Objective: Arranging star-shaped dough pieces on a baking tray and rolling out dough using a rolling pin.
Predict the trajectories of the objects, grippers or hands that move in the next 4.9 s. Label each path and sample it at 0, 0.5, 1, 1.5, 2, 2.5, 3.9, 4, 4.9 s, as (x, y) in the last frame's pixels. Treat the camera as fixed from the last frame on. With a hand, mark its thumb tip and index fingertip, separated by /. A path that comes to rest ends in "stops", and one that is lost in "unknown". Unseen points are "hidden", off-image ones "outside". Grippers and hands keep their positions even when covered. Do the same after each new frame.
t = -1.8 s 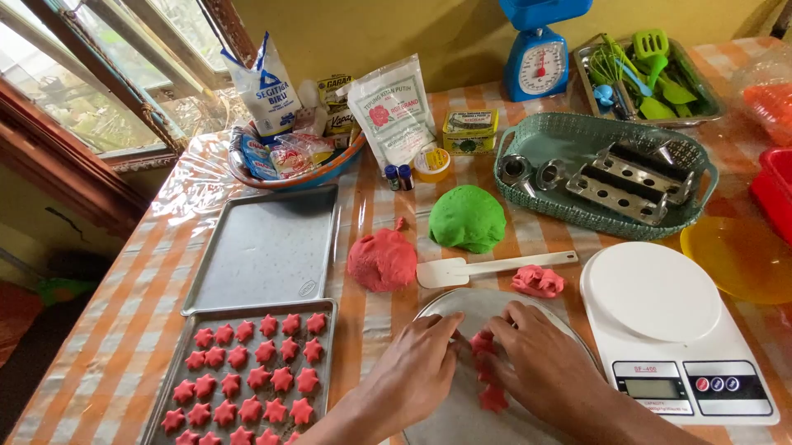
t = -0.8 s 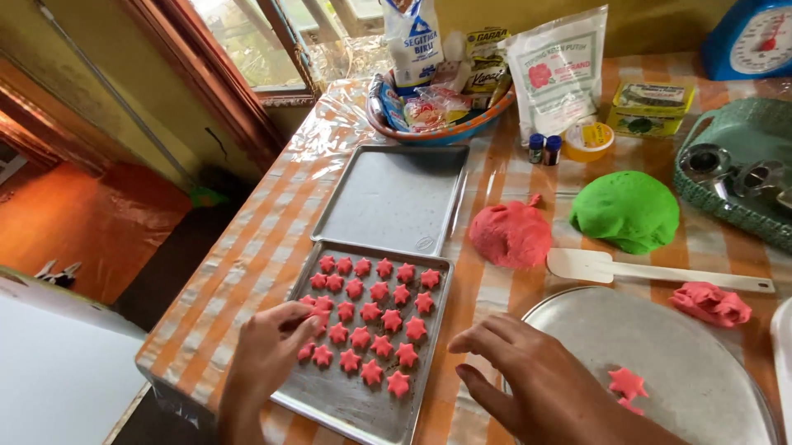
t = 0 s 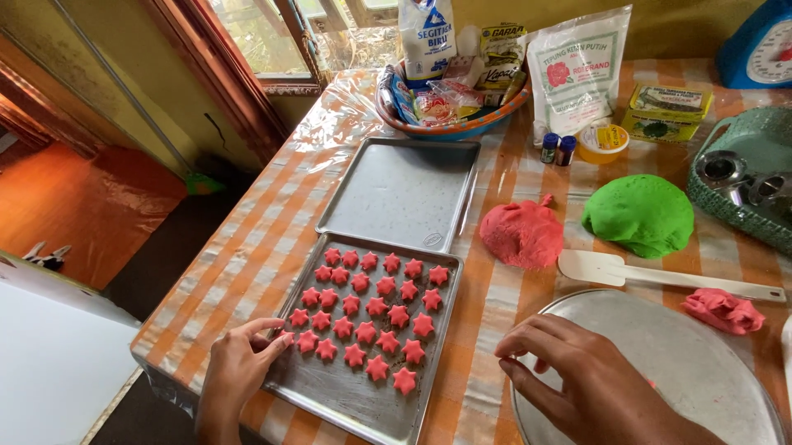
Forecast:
red star-shaped dough piece: (287, 339) (306, 337) stops
red star-shaped dough piece: (641, 386) (641, 386) (641, 386) (637, 388) (614, 353) (393, 414) hidden hidden (394, 412)
red star-shaped dough piece: (641, 417) (641, 417) (641, 417) (641, 417) (641, 417) (641, 417) (635, 425) (632, 427) (366, 400)
left hand: (291, 340)/(286, 326) (315, 311)/(303, 290) (578, 389)/(584, 385) (595, 389)/(588, 366) (618, 361)/(609, 351) (390, 430)/(395, 417) (627, 429)/(616, 411) (643, 433)/(618, 416) (373, 412)/(368, 412)
right hand: (503, 366)/(499, 364) (646, 355)/(637, 349) (627, 411)/(636, 383) (627, 409)/(635, 398) (652, 377)/(638, 354) (628, 384)/(617, 380) (642, 424)/(639, 410) (635, 437)/(636, 418) (601, 409)/(601, 400)

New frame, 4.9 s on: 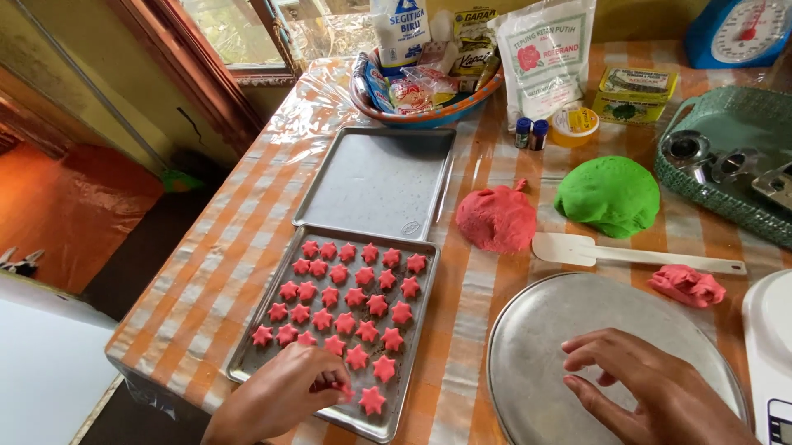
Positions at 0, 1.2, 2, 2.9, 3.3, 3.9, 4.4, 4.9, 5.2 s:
small lump of red dough: (686, 286) (686, 286) (686, 286) (678, 281) (701, 276) outside outside outside outside
large red dough ball: (496, 219) (496, 219) (496, 219) (496, 219) (496, 219) (496, 219) (496, 219) (506, 205) (501, 202)
left hand: (351, 402)/(346, 402) (560, 379)/(548, 362) (526, 394)/(523, 345) (536, 397)/(523, 347) (539, 395)/(525, 339) (537, 396)/(524, 341) (573, 329)/(551, 309) (568, 227)/(506, 243) (543, 223)/(505, 238)
right hand: (573, 385)/(573, 377) (581, 415)/(578, 378) outside (714, 306)/(704, 264) (730, 298)/(726, 279) outside outside (669, 252)/(659, 256) (676, 253)/(658, 254)

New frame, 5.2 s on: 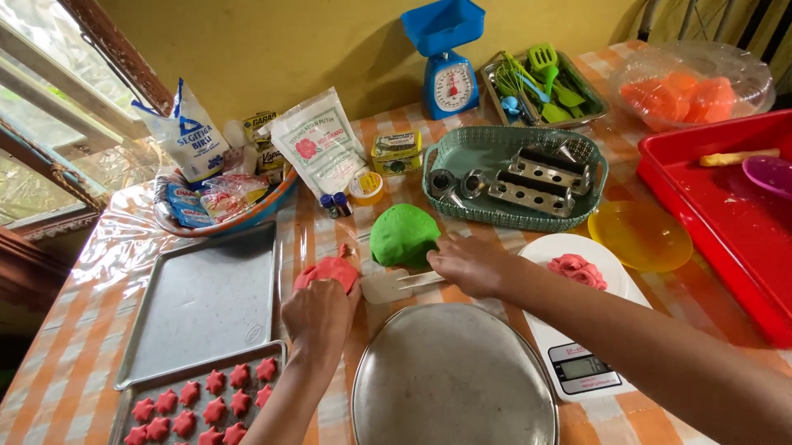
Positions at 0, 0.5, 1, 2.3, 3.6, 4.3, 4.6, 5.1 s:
white spatula: (418, 281) (377, 241) (357, 303) (370, 309) (564, 101) (556, 107) (550, 112) (549, 114)
large red dough ball: (328, 277) (326, 287) (324, 295) stops
strip of red dough: hidden hidden hidden (332, 342) (533, 275) (539, 266) stops
left hand: (363, 284)/(335, 312) (338, 310)/(326, 315) (322, 347)/(331, 353) (308, 379)/(319, 390) (540, 277)/(536, 271) (510, 248)/(515, 239) stops
right hand: (463, 266)/(453, 272) (443, 242)/(417, 252) (398, 292)/(368, 301) (406, 296)/(394, 307) (592, 163)/(584, 122) (577, 157)/(576, 122) (575, 159)/(567, 125) (575, 162)/(570, 126)

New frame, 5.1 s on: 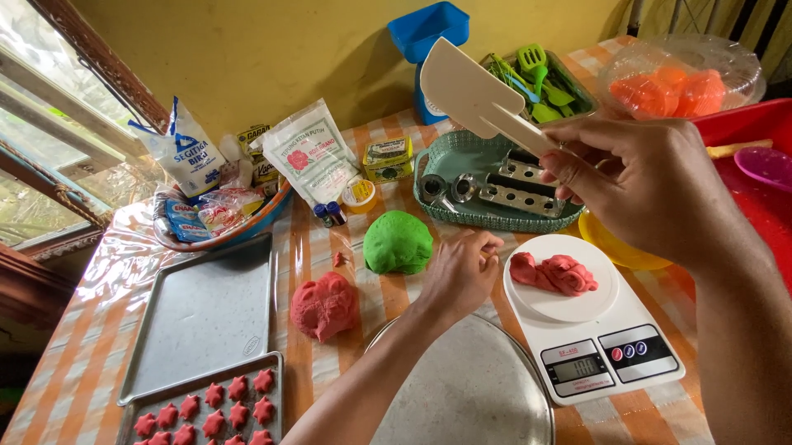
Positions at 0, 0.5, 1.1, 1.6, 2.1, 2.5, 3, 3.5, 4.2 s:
small lump of red dough: (567, 274) (567, 274) (567, 274) (575, 279) (515, 290) (350, 299) (406, 302) (412, 261) (317, 308)
white spatula: (511, 124) (512, 124) (509, 127) (509, 130) (498, 157) (469, 200) (434, 253) (401, 303) (415, 280)
left hand: (493, 255)/(500, 244) (493, 260)/(503, 244) (507, 268)/(515, 247) (573, 290)/(575, 273) (511, 300)/(523, 295) (311, 313)/(326, 296) (384, 332)/(401, 298) (348, 288)/(347, 243) (296, 272)/(311, 274)
right hand: (546, 168)/(540, 132) (549, 168)/(545, 128) (547, 169)/(545, 128) (544, 173)/(541, 136) (528, 179)/(524, 163) (445, 268)/(437, 277) (378, 272)/(366, 287) (387, 318)/(399, 250) (475, 266)/(467, 269)

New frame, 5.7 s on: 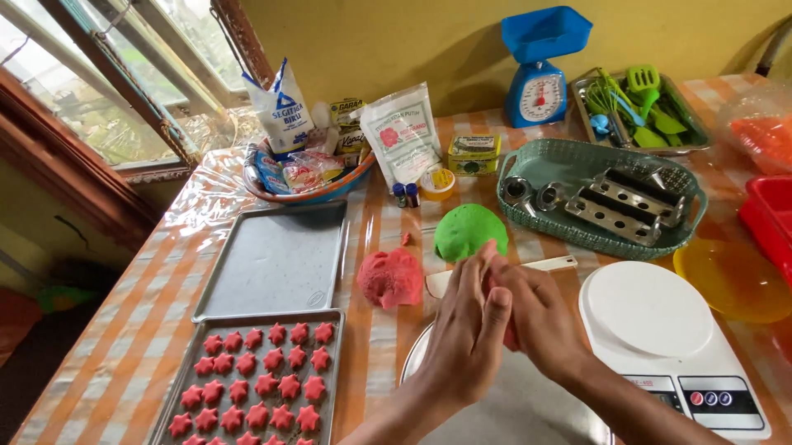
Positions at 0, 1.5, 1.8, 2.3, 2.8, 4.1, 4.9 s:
small lump of red dough: (507, 319) (442, 267) (463, 310) (474, 327) (432, 296) (455, 340) (443, 325)
left hand: (501, 291)/(491, 245) (377, 248)/(438, 233) (430, 258)/(489, 255) (478, 300)/(498, 265) (405, 249)/(446, 278) (468, 344)/(441, 350) (449, 326)/(423, 351)
right hand: (498, 259)/(508, 315) (443, 405)/(416, 329) (472, 304)/(476, 232) (504, 310)/(509, 209) (691, 238)/(712, 238) outside/(509, 383) outside/(505, 369)

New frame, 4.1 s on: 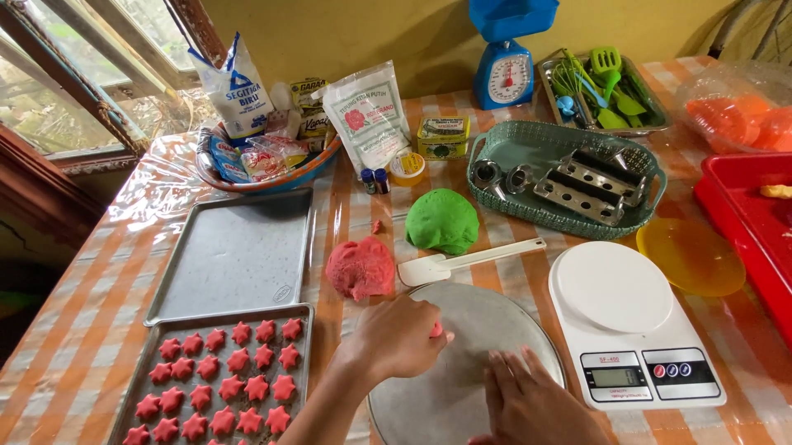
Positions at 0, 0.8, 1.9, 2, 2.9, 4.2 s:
small lump of red dough: (434, 329) (422, 315) (429, 318) stops
left hand: (448, 333)/(420, 340) (428, 315)/(401, 345) (426, 320)/(407, 348) (424, 324)/(405, 342) (432, 320)/(411, 330) (419, 323)/(405, 340)
right hand: (468, 443)/(488, 367) (453, 441)/(483, 353) (449, 421)/(426, 400) (436, 411)/(434, 327) (478, 392)/(521, 328) (444, 399)/(440, 325)

